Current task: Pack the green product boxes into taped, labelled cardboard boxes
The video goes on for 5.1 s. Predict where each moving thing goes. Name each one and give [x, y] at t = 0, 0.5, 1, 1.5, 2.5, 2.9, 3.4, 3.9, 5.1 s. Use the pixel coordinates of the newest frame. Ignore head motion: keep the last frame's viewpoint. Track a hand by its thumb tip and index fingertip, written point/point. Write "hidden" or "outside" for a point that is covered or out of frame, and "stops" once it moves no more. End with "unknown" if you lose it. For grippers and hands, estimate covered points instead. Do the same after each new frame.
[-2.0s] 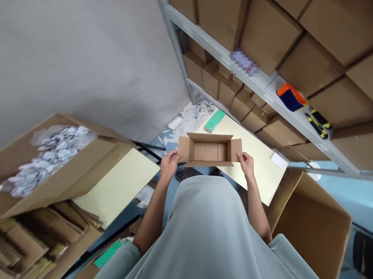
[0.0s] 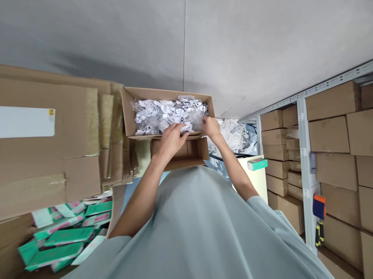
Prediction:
left hand: [187, 133]/[187, 126] [191, 126]/[198, 115] [188, 125]/[194, 115] [183, 121]/[188, 118] [185, 145]/[190, 141] [188, 151]/[192, 150] [186, 135]/[191, 134] [178, 121]/[180, 114] [165, 130]/[166, 119]
right hand: [204, 124]/[201, 124] [203, 123]/[202, 123] [208, 124]/[206, 122] [192, 121]/[189, 113] [192, 151]/[189, 144] [194, 153]/[193, 150] [187, 111]/[185, 108] [191, 108]/[191, 104] [186, 151]/[183, 148]

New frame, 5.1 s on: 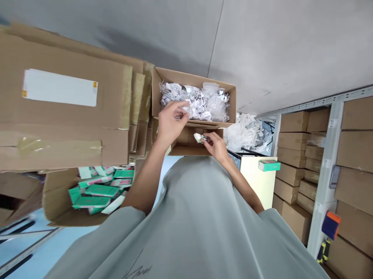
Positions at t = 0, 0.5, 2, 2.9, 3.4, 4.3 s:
small cardboard shipping box: [194, 142] [194, 142] [197, 143] [272, 205] [270, 204] [283, 214]
crumpled white paper wad: hidden hidden [211, 147] [260, 204] [257, 205] [254, 203]
crumpled white paper wad: [199, 138] [191, 136] [196, 146] [254, 193] stops
crumpled white paper wad: hidden [180, 140] [190, 145] [278, 204] stops
left hand: [187, 115]/[190, 104] [181, 141]/[182, 129] [174, 141]/[171, 128] [267, 189]/[270, 183] [268, 186]/[269, 180] unknown
right hand: [203, 139]/[201, 135] [189, 141]/[190, 129] [224, 152]/[223, 153] [271, 224]/[267, 225] [269, 226]/[265, 224] [286, 227]/[281, 223]

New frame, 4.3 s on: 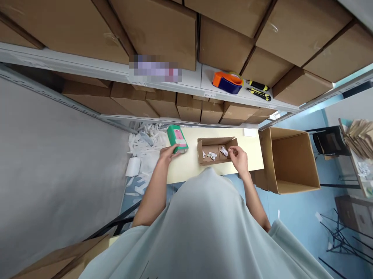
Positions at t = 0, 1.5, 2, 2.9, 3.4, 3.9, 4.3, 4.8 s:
small cardboard shipping box: [217, 150] [213, 152] [213, 152] [157, 226] outside outside stops
green product box: hidden [214, 151] [215, 146] [151, 244] outside outside stops
crumpled white paper wad: [224, 151] [224, 151] [224, 151] [185, 196] [132, 254] hidden hidden hidden
crumpled white paper wad: [212, 156] [212, 156] [212, 156] [173, 220] outside outside stops
right hand: [230, 149]/[228, 149] [225, 149]/[221, 146] [236, 149]/[236, 147] [185, 199]/[188, 198] outside outside outside outside

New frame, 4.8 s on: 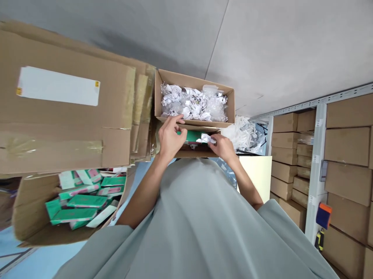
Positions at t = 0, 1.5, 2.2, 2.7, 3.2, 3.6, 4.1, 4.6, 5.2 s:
small cardboard shipping box: [197, 143] [197, 143] [195, 143] [218, 164] [256, 194] [267, 204] [266, 203] [267, 203] [264, 200]
green product box: [194, 137] [194, 137] [193, 140] [218, 158] [253, 188] [262, 198] [263, 198] [263, 198] hidden
crumpled white paper wad: hidden hidden [210, 146] [228, 171] [255, 204] [264, 214] hidden hidden hidden
crumpled white paper wad: [194, 146] [194, 146] [193, 148] [213, 166] [246, 193] [258, 203] [261, 203] hidden hidden
crumpled white paper wad: [206, 139] hidden [187, 137] [214, 154] [254, 185] [266, 196] [267, 198] hidden hidden
crumpled white paper wad: hidden [199, 133] [202, 136] [223, 158] [254, 190] [264, 200] [264, 201] [264, 201] hidden
left hand: [181, 131]/[184, 116] [173, 136]/[174, 120] [174, 145]/[173, 134] [197, 156]/[198, 155] [249, 181]/[249, 180] [264, 190]/[263, 188] [259, 201]/[262, 194] [265, 191]/[271, 190] [263, 189]/[260, 188]
right hand: [210, 141]/[210, 137] [203, 136]/[201, 127] [216, 148]/[219, 148] [235, 179]/[231, 182] [256, 212]/[250, 213] [265, 220]/[259, 218] [256, 211]/[261, 208] [264, 214]/[269, 212] [263, 214]/[261, 211]

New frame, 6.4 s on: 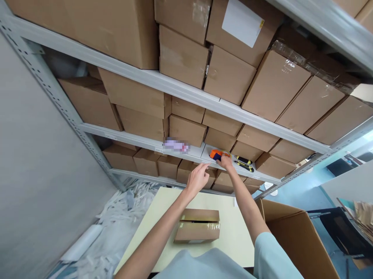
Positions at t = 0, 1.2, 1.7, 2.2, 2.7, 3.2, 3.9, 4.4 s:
orange and blue tape dispenser: [218, 156] [209, 213] [204, 222] [202, 221] [200, 229] [213, 226] [208, 220] [208, 220]
left hand: [204, 173]/[211, 165] [188, 216]/[192, 210] [187, 223]/[189, 223] [184, 225]/[186, 225] [183, 229]/[184, 231] [174, 226]/[174, 229] [175, 225]/[173, 228] [186, 222]/[181, 227]
right hand: [218, 160]/[222, 156] [206, 224]/[207, 214] [202, 236]/[205, 222] [201, 236]/[204, 223] [201, 242]/[205, 229] [213, 235]/[220, 229] [207, 228]/[214, 224] [206, 230]/[214, 224]

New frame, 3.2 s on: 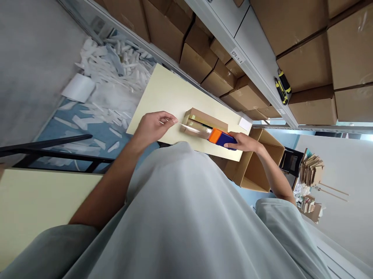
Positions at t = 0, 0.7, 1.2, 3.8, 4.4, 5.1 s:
small cardboard shipping box: [205, 126] [205, 126] [205, 126] [205, 129] [217, 130] [217, 130]
orange and blue tape dispenser: [222, 139] [216, 130] [216, 130] [233, 141] [260, 90] [262, 53]
left hand: [180, 121]/[178, 123] [178, 118]/[175, 119] [190, 120]/[183, 121] [189, 121]/[190, 126] [254, 104]/[267, 97] [230, 95]/[240, 86]
right hand: [222, 146]/[226, 143] [215, 137]/[219, 135] [213, 138]/[219, 135] [230, 145]/[229, 144] [261, 102]/[261, 97] [266, 67]/[269, 57]

